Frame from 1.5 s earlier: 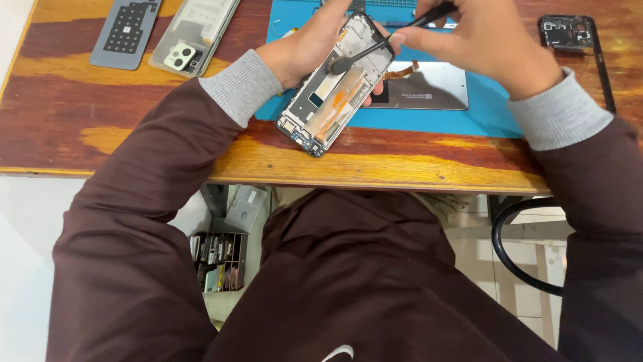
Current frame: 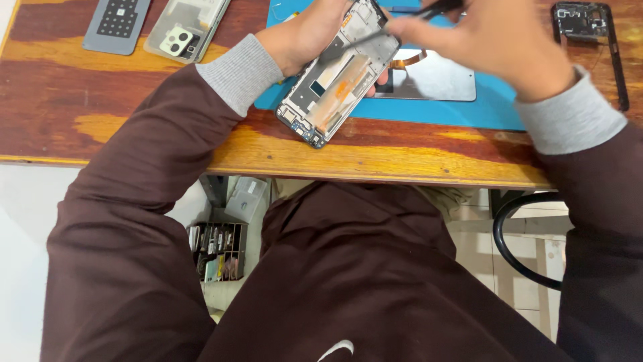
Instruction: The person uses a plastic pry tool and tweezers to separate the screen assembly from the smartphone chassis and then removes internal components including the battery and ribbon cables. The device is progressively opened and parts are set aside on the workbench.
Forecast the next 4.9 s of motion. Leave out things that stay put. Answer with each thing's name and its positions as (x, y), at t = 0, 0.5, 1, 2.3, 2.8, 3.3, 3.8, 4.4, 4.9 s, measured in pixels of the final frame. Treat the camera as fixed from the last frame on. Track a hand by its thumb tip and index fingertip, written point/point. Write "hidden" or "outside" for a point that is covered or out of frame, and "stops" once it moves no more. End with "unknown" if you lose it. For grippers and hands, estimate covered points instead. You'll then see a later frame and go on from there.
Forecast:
opened smartphone chassis: (339, 72) (340, 74) (338, 74) (348, 58) (354, 62) (349, 64) (351, 65) (352, 64) (352, 71)
black cleaning brush: (387, 31) (434, 27) (465, 23) (492, 26) stops
flat metal pry tool: outside outside outside hidden hidden (436, 16) (377, 8) (380, 12) (380, 43)
left hand: outside/(387, 46) outside/(393, 43) outside/(395, 43) (357, 23)/(388, 10) (375, 38)/(397, 24) outside/(391, 23) outside/(398, 16) outside/(398, 23) outside/(397, 31)

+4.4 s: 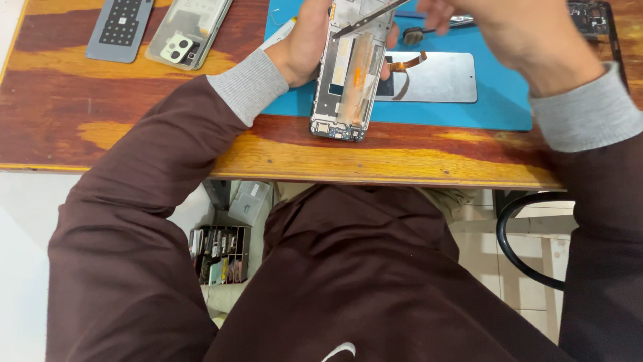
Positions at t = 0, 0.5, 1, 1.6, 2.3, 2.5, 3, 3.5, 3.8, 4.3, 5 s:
flat metal pry tool: (380, 13) (380, 44) (384, 38) (379, 47) stops
left hand: outside/(397, 24) outside/(397, 32) outside/(398, 37) outside/(391, 34) outside/(403, 9) stops
right hand: outside/(432, 10) (398, 44)/(398, 38) (399, 49)/(407, 35) (388, 57)/(406, 55) (384, 55)/(399, 51) (382, 55)/(396, 50) (383, 59)/(398, 51) (388, 57)/(399, 42) (384, 58)/(400, 49) stops

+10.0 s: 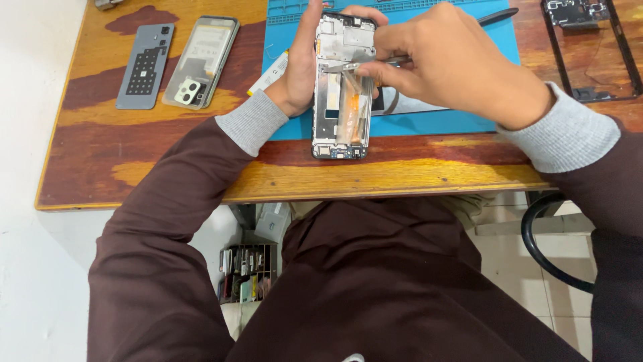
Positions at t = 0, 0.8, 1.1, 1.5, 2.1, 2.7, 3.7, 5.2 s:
flat metal pry tool: (366, 65) (365, 59) (365, 64) (365, 62) (364, 69) (363, 61) (362, 67) (373, 104)
right hand: (366, 75)/(381, 57) (364, 72)/(382, 56) (363, 76)/(384, 63) (363, 74)/(388, 63) (361, 76)/(381, 63) (360, 73)/(380, 61) (364, 75)/(383, 61) (361, 128)/(387, 101)

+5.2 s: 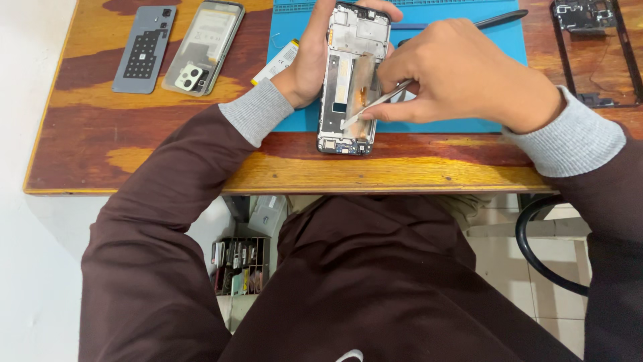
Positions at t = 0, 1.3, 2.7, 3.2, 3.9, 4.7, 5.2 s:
flat metal pry tool: (383, 100) (382, 97) (375, 105) (373, 107) (373, 103) stops
right hand: (370, 123)/(396, 97) (365, 120)/(382, 91) (361, 129)/(380, 98) (361, 126)/(385, 95) (362, 121)/(383, 91) (359, 127)/(391, 96) (358, 123)/(392, 93)

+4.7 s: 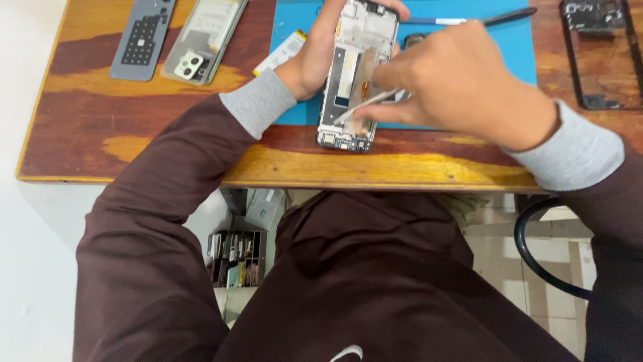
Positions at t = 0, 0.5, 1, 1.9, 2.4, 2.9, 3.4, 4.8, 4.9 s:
flat metal pry tool: (376, 100) (374, 95) (374, 94) (368, 106) (365, 108) (363, 105) (367, 99) stops
right hand: (362, 122)/(395, 92) (361, 118)/(397, 88) (361, 121)/(389, 86) (358, 125)/(382, 90) (355, 127)/(379, 92) (350, 124)/(375, 92) (355, 120)/(380, 91) (351, 120)/(376, 90) (350, 117)/(372, 86)

